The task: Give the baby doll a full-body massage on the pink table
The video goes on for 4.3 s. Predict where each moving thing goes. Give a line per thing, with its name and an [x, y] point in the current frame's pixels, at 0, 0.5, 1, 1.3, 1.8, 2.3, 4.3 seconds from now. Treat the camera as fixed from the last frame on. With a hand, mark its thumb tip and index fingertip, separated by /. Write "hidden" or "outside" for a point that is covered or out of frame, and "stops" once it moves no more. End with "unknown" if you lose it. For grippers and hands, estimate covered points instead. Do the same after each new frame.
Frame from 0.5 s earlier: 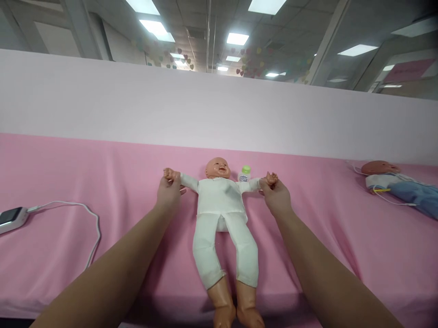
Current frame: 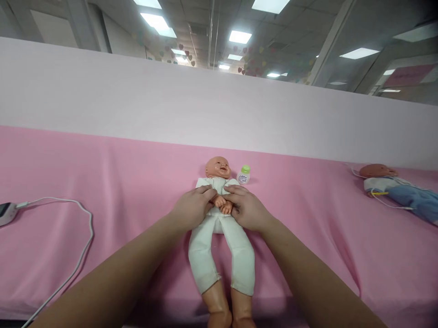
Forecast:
left hand: [210, 203]/[215, 202] [183, 173]/[183, 175] [174, 173]/[175, 177] [207, 195]/[206, 186] [208, 205]/[217, 194] [177, 179]/[175, 179] [193, 186]/[189, 179]
right hand: [234, 209]/[219, 198] [261, 180]/[262, 178] [259, 183]/[266, 175] [241, 199]/[234, 183] [237, 207]/[225, 199] [265, 188]/[266, 184] [265, 179]/[268, 178]

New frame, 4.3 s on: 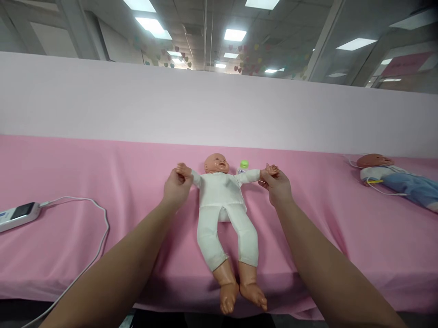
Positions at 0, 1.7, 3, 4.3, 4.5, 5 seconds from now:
right hand: [261, 171]/[264, 170] [253, 174]/[257, 169] [254, 182]/[259, 178] [255, 176]/[255, 174] [256, 178]/[260, 173] [254, 179]/[255, 175]

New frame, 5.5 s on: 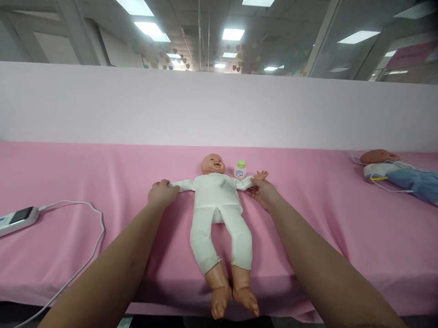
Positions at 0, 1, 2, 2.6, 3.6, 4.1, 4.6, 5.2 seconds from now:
left hand: [176, 188]/[169, 183] outside/[222, 262] [175, 260]/[172, 240] [178, 240]/[170, 217] [205, 199]/[200, 186] [179, 259]/[172, 232] [188, 248]/[181, 223] [212, 200]/[207, 184]
right hand: [251, 180]/[252, 174] [250, 177]/[253, 173] [249, 178]/[248, 174] [240, 180]/[243, 173] [230, 191]/[224, 181] [255, 181]/[256, 180] [249, 178]/[254, 172] [229, 192]/[218, 186]

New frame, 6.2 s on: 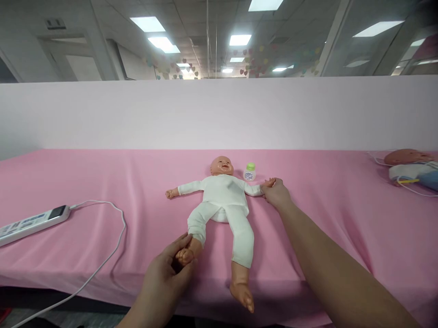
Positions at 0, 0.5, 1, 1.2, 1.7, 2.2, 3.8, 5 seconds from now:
left hand: [195, 258]/[192, 234] [210, 219]/[201, 200] [220, 204]/[213, 189] [214, 213]/[206, 196] [190, 257]/[185, 233] [194, 246]/[193, 222] [183, 258]/[180, 235] [208, 223]/[202, 203]
right hand: [264, 186]/[270, 180] [242, 187]/[242, 177] [237, 196]/[230, 188] [240, 189]/[240, 181] unknown

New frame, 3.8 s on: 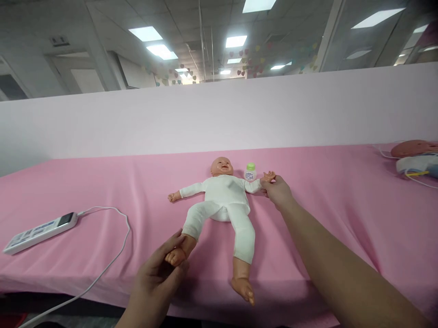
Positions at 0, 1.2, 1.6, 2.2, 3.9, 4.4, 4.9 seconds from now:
left hand: [185, 260]/[181, 237] [208, 225]/[201, 206] [188, 271]/[190, 248] [187, 274]/[193, 269] unknown
right hand: [262, 181]/[266, 178] [252, 183]/[251, 176] [269, 181]/[273, 175] [271, 186]/[281, 179] [268, 273]/[272, 244] [251, 290]/[239, 267] [250, 289]/[244, 264]

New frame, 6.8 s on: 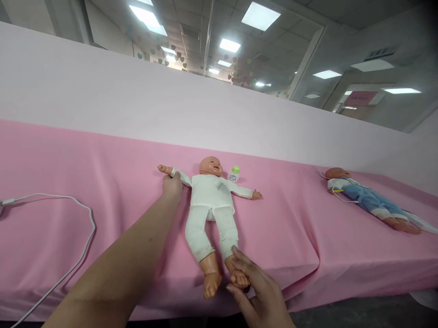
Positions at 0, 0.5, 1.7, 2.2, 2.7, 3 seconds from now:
right hand: [233, 286]/[232, 262] [235, 232]/[239, 213] [239, 285]/[237, 263] [240, 245]/[241, 229] [225, 208]/[226, 197] [238, 230]/[240, 215]

